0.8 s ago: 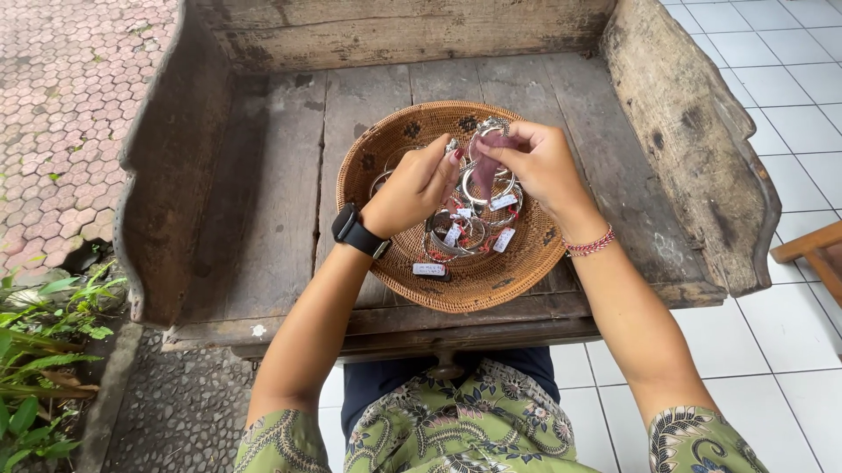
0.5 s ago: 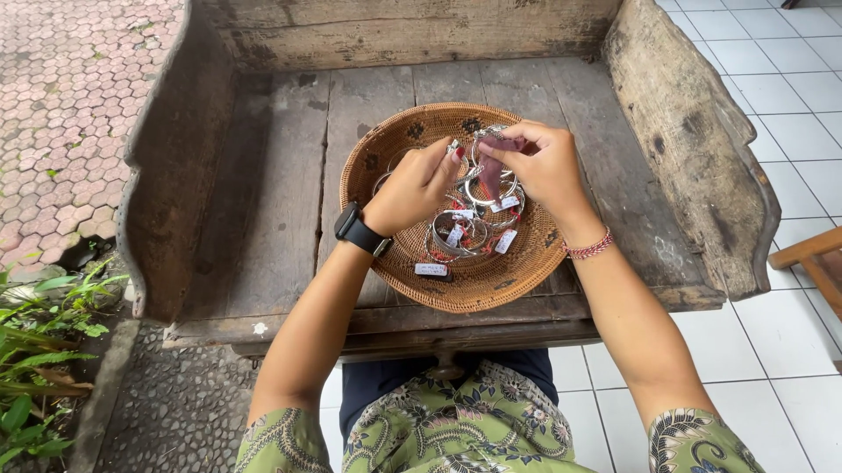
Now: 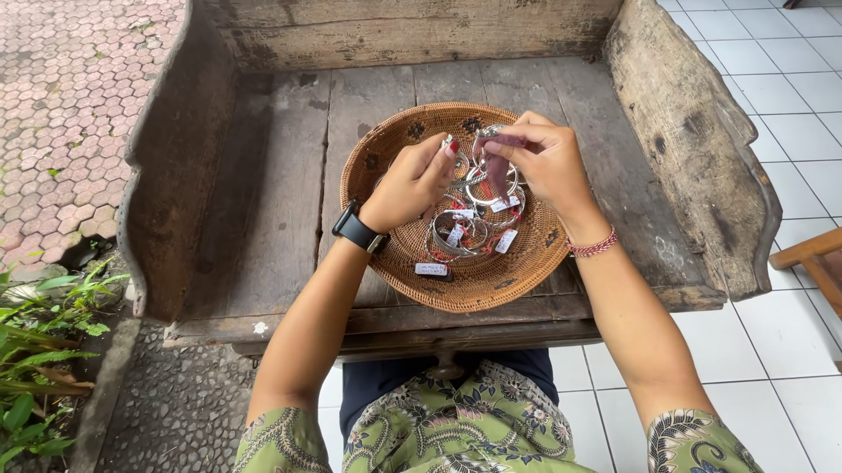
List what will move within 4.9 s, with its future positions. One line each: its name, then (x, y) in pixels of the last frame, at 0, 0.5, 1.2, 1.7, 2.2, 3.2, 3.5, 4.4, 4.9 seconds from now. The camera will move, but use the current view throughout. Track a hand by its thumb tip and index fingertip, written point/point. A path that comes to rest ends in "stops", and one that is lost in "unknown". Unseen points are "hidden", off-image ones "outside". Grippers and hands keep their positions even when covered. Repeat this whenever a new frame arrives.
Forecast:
silver braided bracelet: (475, 158) (478, 167) (476, 170) (471, 166) (474, 172) (476, 168) (475, 166) (478, 171) (484, 177)
maroon polishing cloth: (497, 160) (491, 146) (488, 147) (481, 141) (483, 145) (492, 154) (488, 151) (495, 147) (502, 153)
left hand: (448, 147)/(452, 172) (445, 140)/(449, 171) (448, 145)/(452, 174) (434, 133)/(441, 161) (443, 138)/(447, 169) (442, 136)/(448, 168) (438, 133)/(444, 165) (438, 137)/(446, 164) (450, 142)/(452, 173)
right hand: (482, 144)/(487, 139) (494, 133)/(494, 102) (503, 127)/(499, 132) (500, 130)/(491, 127) (500, 130)/(492, 121) (524, 115)/(509, 123) (495, 134)/(490, 123) (486, 130)/(481, 132) (495, 126)/(494, 136)

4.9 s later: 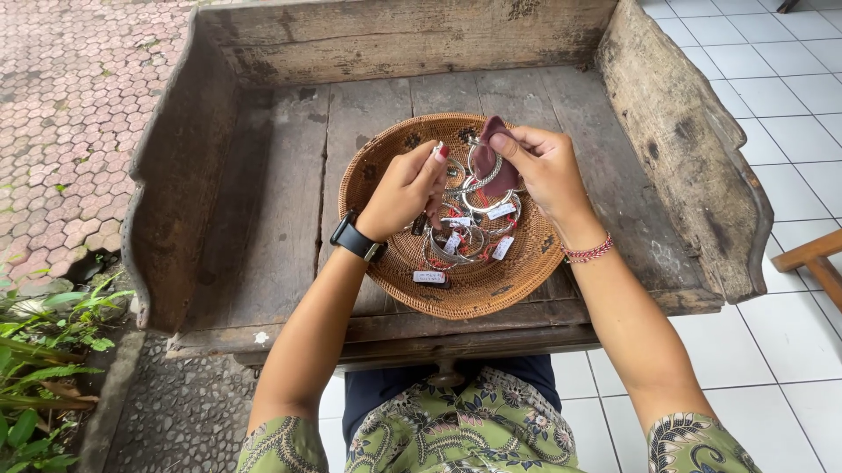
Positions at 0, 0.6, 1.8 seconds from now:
silver braided bracelet: (476, 184) (467, 169) (466, 168)
maroon polishing cloth: (493, 160) (490, 157) (474, 160)
left hand: (443, 151)/(446, 181) (428, 140)/(431, 172) (430, 143)/(435, 174)
right hand: (486, 135)/(486, 144) (514, 119)/(489, 147) (483, 143)/(478, 137)

